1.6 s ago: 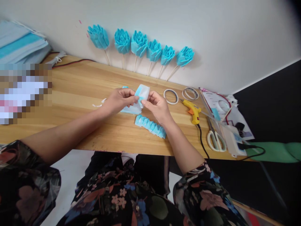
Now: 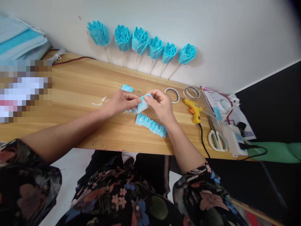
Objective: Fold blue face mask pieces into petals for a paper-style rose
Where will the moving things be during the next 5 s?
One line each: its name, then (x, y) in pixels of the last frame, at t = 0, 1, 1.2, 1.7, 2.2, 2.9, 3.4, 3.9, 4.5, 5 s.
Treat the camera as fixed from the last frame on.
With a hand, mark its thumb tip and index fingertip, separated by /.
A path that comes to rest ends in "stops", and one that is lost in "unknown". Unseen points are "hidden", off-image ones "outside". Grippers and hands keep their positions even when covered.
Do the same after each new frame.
folded blue face mask piece: (143, 103) (142, 101) (143, 101) (144, 99) (145, 95) (142, 94) (142, 93) (145, 97) (144, 96) (145, 104)
left hand: (144, 101)/(136, 108) (143, 95)/(135, 104) (142, 96)/(135, 105) (141, 96)/(136, 104) (143, 98)/(139, 106) (141, 97)/(137, 104) (141, 97)/(137, 105) (143, 101)/(137, 107) (143, 99)/(138, 105) (143, 104)/(137, 109)
right hand: (144, 97)/(145, 97) (148, 95)/(142, 96) (151, 91)/(143, 95) (141, 100)/(142, 103) (144, 96)/(150, 103) (144, 98)/(146, 100) (146, 95)/(147, 97) (143, 96)/(146, 100) (145, 94)/(146, 99) (146, 93)/(148, 101)

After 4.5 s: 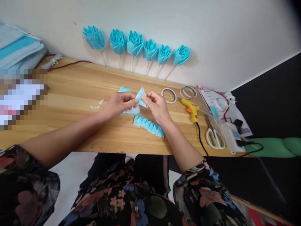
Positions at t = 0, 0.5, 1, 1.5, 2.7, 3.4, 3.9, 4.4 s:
folded blue face mask piece: (141, 97) (142, 106) (141, 99) (141, 99) (138, 95) stops
right hand: (141, 95)/(143, 100) (142, 95)/(145, 102) (139, 100)/(143, 103) (139, 100)/(143, 105) (146, 94)/(143, 95) (138, 102)/(139, 103) (139, 100)/(140, 89) (139, 100)/(136, 93)

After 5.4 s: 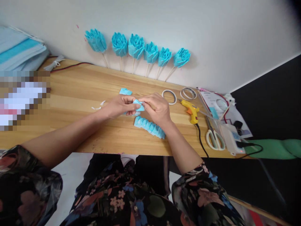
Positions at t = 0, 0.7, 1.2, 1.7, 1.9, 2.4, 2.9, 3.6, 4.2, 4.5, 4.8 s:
left hand: (143, 109)/(136, 110) (140, 105)/(134, 109) (139, 103)/(132, 108) (139, 103)/(132, 109) (140, 102)/(133, 109) (140, 103)/(133, 107) (140, 105)/(134, 107) stops
right hand: (142, 102)/(137, 103) (145, 100)/(135, 99) (146, 95)/(142, 106) (141, 101)/(142, 106) (142, 100)/(142, 106) (143, 99)/(142, 105) (141, 101)/(143, 105) (140, 102)/(142, 105) (140, 103)/(144, 107) stops

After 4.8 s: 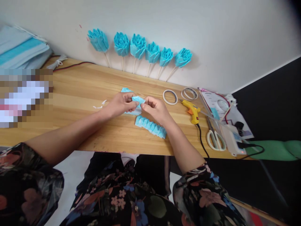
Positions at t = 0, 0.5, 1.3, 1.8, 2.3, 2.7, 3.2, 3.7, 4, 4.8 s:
folded blue face mask piece: (138, 100) (137, 101) (134, 95) (138, 103) (131, 92) (135, 98) (136, 101) (140, 107) (140, 105) (139, 108)
thin white tape roll: (170, 97) (170, 97) (166, 95) (148, 107) (150, 100) (150, 101) (149, 100) (143, 94) (142, 96) (141, 91)
left hand: (140, 105)/(135, 106) (139, 105)/(135, 106) (137, 97)/(132, 98) (143, 105)/(135, 106) (137, 93)/(129, 97) (140, 101)/(131, 103) (142, 104)/(133, 105) (142, 109)/(140, 111) (141, 108)/(138, 109) (140, 109)/(141, 110)
right hand: (140, 105)/(145, 108) (139, 105)/(144, 108) (163, 101)/(162, 101) (151, 104)/(147, 104) (157, 103)/(148, 99) (155, 105)/(153, 105) (155, 103)/(153, 103) (149, 104)/(146, 102) (149, 102)/(145, 103) (149, 104)/(145, 99)

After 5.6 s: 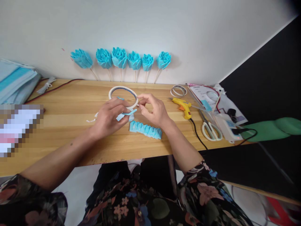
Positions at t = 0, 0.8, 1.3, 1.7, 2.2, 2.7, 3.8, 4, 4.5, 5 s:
folded blue face mask piece: (128, 113) (122, 106) (122, 106) (119, 103) (126, 110) (126, 111) (129, 120) (134, 126) (135, 128) (136, 128)
thin white tape roll: (123, 98) (118, 94) (122, 96) (126, 97) (129, 101) (127, 102) (132, 104) (133, 107) (134, 109) (135, 109)
white-handled scissors: (209, 126) (209, 126) (221, 131) (189, 129) (149, 116) (149, 114) (166, 111) (164, 110) (159, 112) (160, 113)
left hand: (128, 113)/(128, 115) (125, 108)/(124, 109) (125, 108)/(124, 109) (122, 103)/(117, 108) (129, 111)/(127, 112) (129, 112)/(127, 114) (131, 120)/(132, 121) (134, 126)/(134, 127) (134, 129)/(135, 130) (135, 129)/(134, 129)
right hand: (140, 106)/(135, 98) (197, 119)/(195, 121) (217, 136)/(220, 127) (178, 133)/(182, 116) (142, 123)/(148, 106) (145, 120)/(147, 107) (152, 115)/(158, 106) (148, 114)/(155, 104) (147, 117)/(151, 105) (146, 118)/(151, 106)

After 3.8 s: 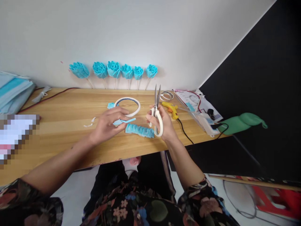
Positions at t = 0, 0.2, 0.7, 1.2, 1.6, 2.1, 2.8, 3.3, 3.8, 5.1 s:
folded blue face mask piece: (126, 121) (130, 126) (131, 128) (132, 128) (133, 129) (132, 130) (132, 128) (124, 115) (125, 116) (138, 101)
thin white tape roll: (127, 107) (129, 110) (130, 111) (130, 112) (130, 113) (131, 114) (132, 113) (127, 106) (128, 107) (141, 100)
white-handled scissors: (156, 112) (154, 110) (151, 113) (151, 113) (149, 115) (152, 115) (154, 114) (156, 118) (148, 117) (162, 122)
left hand: (128, 121)/(128, 122) (130, 126)/(131, 127) (131, 128)/(131, 129) (131, 128)/(131, 129) (132, 129)/(133, 131) (132, 129)/(133, 131) (132, 128)/(132, 129) (126, 117)/(125, 118) (128, 118)/(124, 120) (139, 104)/(138, 103)
right hand: (145, 116)/(149, 108) (142, 115)/(147, 106) (141, 118)/(144, 108) (140, 119)/(144, 108) (143, 119)/(143, 110) (142, 121)/(145, 110) (148, 118)/(147, 109) (147, 121)/(151, 112) (142, 121)/(144, 114) (157, 114)/(154, 114)

